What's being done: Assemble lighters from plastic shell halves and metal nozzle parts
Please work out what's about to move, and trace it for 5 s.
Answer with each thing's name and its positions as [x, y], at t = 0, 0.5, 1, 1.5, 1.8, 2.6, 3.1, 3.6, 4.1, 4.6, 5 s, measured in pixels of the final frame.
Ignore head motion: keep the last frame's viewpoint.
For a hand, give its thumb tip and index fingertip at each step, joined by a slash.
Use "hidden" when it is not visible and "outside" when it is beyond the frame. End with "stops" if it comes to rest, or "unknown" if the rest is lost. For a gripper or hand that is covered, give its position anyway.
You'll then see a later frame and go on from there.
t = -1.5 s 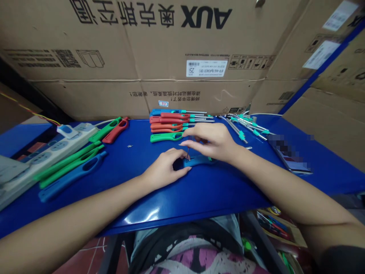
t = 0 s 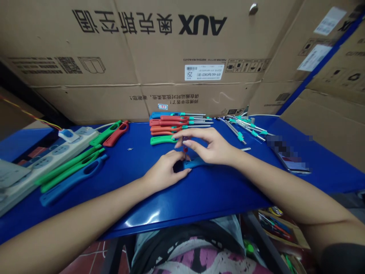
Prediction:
blue lighter with metal nozzle: [196, 163] [193, 163] [193, 163] [190, 165] [191, 163] [192, 163] [185, 138] [174, 134] stops
small red screwdriver: [186, 149] [186, 154] hidden hidden hidden hidden hidden hidden hidden hidden [221, 129]
red plastic shell half: [116, 134] [116, 134] [116, 134] [116, 134] [116, 134] [116, 134] [116, 134] [116, 134] [122, 125] [126, 113] [188, 152]
red plastic shell half: [116, 136] [116, 136] [116, 136] [116, 136] [116, 136] [116, 136] [116, 136] [116, 136] [123, 127] [127, 116] [188, 155]
left hand: [189, 169]/[189, 163] [189, 169]/[189, 162] [188, 169]/[190, 163] [188, 169]/[189, 163] [189, 169]/[189, 162] [190, 170]/[192, 160] [166, 142]/[173, 134] [160, 138]/[162, 132] [126, 132]/[118, 129] [125, 124]/[121, 121] [184, 158]/[188, 149]
right hand: [186, 142]/[174, 139] [184, 149]/[176, 150] [181, 152]/[180, 151] [178, 153]/[179, 152] [183, 149]/[170, 149] [182, 149]/[175, 146] [227, 111]/[222, 107] [224, 130]/[217, 129] [218, 133]/[213, 127] [213, 130]/[209, 123] [199, 158]/[200, 156]

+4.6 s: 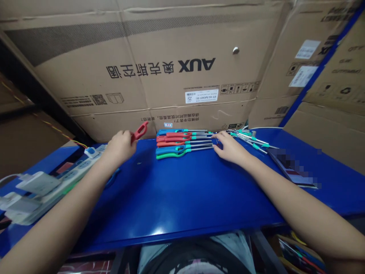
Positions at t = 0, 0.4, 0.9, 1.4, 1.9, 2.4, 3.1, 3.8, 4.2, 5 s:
red plastic shell half: [137, 133] [188, 166] [191, 158] [187, 163] stops
red plastic shell half: [138, 135] [187, 169] [182, 167] [193, 179] [192, 177] [182, 174] [184, 172] [187, 173] stops
metal nozzle tube with wires: hidden hidden hidden hidden [239, 140] [207, 146] [209, 173] [210, 167] stops
left hand: [136, 142]/[133, 139] [186, 172]/[190, 163] [183, 170]/[181, 153] [184, 175]/[187, 167] [188, 182]/[188, 178] [182, 170]/[180, 149] [183, 166]/[183, 157] [185, 169]/[186, 166] stops
right hand: [213, 145]/[210, 138] [200, 171]/[201, 169] [201, 155]/[209, 157] [218, 145]/[225, 148] [234, 142]/[234, 145] [212, 152]/[214, 150] [212, 177]/[211, 175] [213, 171]/[202, 169] [213, 169]/[203, 167] [214, 171]/[205, 172]

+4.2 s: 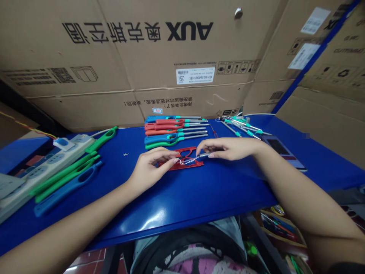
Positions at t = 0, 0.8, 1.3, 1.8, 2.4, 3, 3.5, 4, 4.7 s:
metal nozzle tube with wires: [205, 155] [206, 157] [206, 160] [204, 161] [203, 162] stops
left hand: [178, 160]/[180, 157] [175, 160]/[179, 157] [177, 162]/[181, 159] [180, 163]/[183, 161] [180, 160]/[182, 159] [180, 158]/[181, 159] [179, 163]/[184, 163] [175, 170]/[178, 166] [176, 169]/[180, 164]
right hand: [208, 158]/[197, 156] [209, 160]/[199, 161] [210, 162]/[199, 157] [207, 163]/[207, 162] [206, 164]/[209, 162] [206, 164]/[208, 162] [206, 164]/[208, 162] [205, 166]/[207, 163] [201, 166]/[207, 164]

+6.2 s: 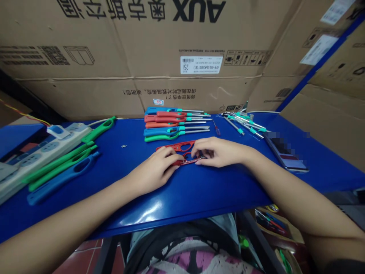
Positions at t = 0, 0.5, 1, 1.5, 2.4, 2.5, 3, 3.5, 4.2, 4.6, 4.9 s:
metal nozzle tube with wires: [200, 160] [215, 155] stops
small teal plastic trigger: hidden hidden hidden [206, 113] [209, 125] [204, 133] [205, 140] [191, 154] [187, 157] [185, 158] [183, 159]
right hand: [198, 163]/[193, 159] [234, 122]/[235, 116] [233, 119]/[236, 117] [212, 114]/[204, 114] [208, 119]/[210, 120] [205, 130]/[208, 131] [209, 143]/[210, 142] [199, 155]/[199, 157] [192, 158]/[193, 158] stops

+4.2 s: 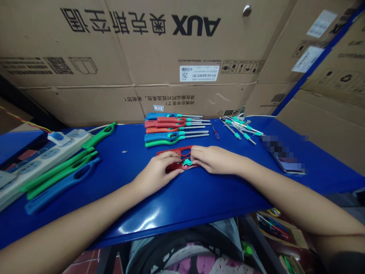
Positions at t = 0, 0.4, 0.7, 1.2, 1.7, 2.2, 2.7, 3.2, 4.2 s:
small silver metal lighter part: hidden hidden hidden hidden hidden hidden hidden [236, 124] [175, 153]
left hand: [182, 170]/[184, 162] [183, 171]/[183, 164] [182, 172]/[181, 165] [183, 171]/[183, 163] [182, 172]/[188, 166] [177, 171]/[184, 160] [176, 169]/[178, 167] [178, 169]/[183, 162] [181, 160]/[180, 152]
right hand: [193, 162]/[193, 163] [191, 164]/[193, 165] [192, 165]/[193, 166] [191, 165]/[193, 169] [190, 166]/[189, 168] [232, 118]/[228, 117] [239, 127]/[240, 126] [234, 124]/[237, 125] [188, 170]/[185, 169]

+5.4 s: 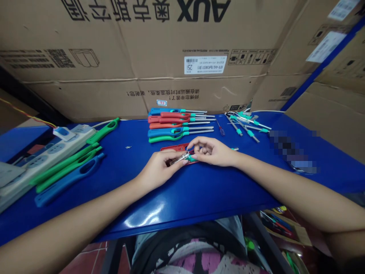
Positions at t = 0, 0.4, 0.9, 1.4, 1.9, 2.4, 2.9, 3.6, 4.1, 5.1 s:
right hand: [192, 159]/[188, 150] [192, 160]/[189, 154] [192, 161]/[189, 155] [193, 156]/[192, 148] [193, 154]/[186, 156] [194, 157]/[190, 160] [195, 158]/[191, 161] [195, 157]/[191, 161] [193, 159]/[190, 164] [189, 154]/[191, 158]

